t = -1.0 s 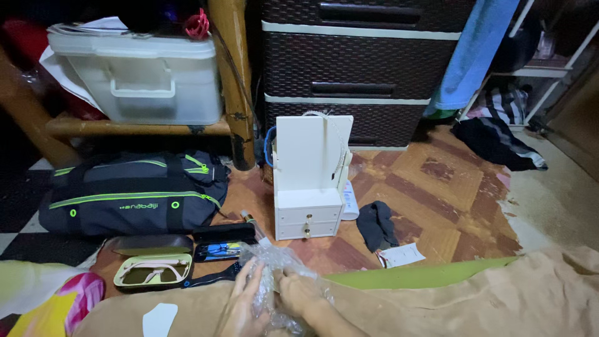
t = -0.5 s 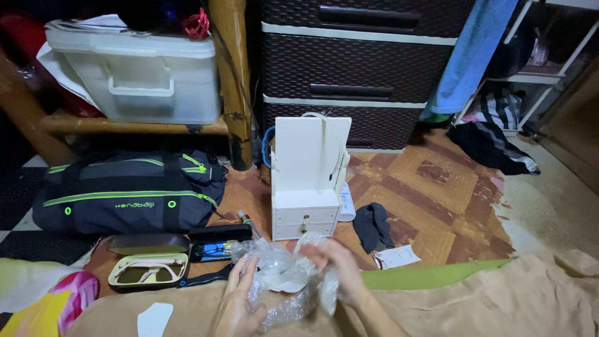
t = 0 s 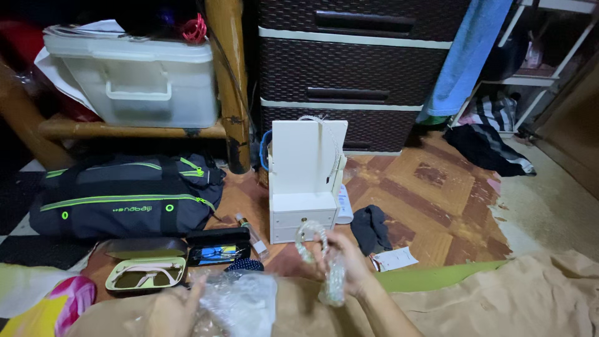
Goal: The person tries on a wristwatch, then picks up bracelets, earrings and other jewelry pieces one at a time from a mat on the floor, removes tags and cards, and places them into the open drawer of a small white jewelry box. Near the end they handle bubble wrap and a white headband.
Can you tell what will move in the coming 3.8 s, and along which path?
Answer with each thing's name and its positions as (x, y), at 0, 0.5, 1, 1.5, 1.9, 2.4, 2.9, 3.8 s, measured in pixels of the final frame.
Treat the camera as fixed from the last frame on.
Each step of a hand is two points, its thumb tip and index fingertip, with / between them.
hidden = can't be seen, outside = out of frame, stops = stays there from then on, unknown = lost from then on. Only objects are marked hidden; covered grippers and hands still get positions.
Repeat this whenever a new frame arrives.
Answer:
clear bubble wrap: (234, 304) (193, 312) stops
pearl bracelet: (311, 242) (278, 258) (298, 251) (301, 259) (321, 251) (318, 245) (317, 257) (324, 255)
bracelet in clear plastic bag: (332, 284) (293, 295) (278, 284) (277, 283) (275, 277) (286, 293) (275, 299) (289, 302)
left hand: (205, 280)/(192, 301) (261, 277)/(257, 252) (265, 280)/(262, 274) (259, 277)/(266, 278) (243, 279)/(247, 282) (265, 285)/(268, 287) (256, 281)/(261, 285) (268, 294)/(261, 275)
right hand: (328, 230)/(318, 241) (290, 249)/(282, 257) (307, 240)/(303, 247) (290, 271)/(296, 264) (320, 255)/(312, 252) (316, 250)/(316, 253) (304, 275)/(310, 265) (305, 275)/(314, 268)

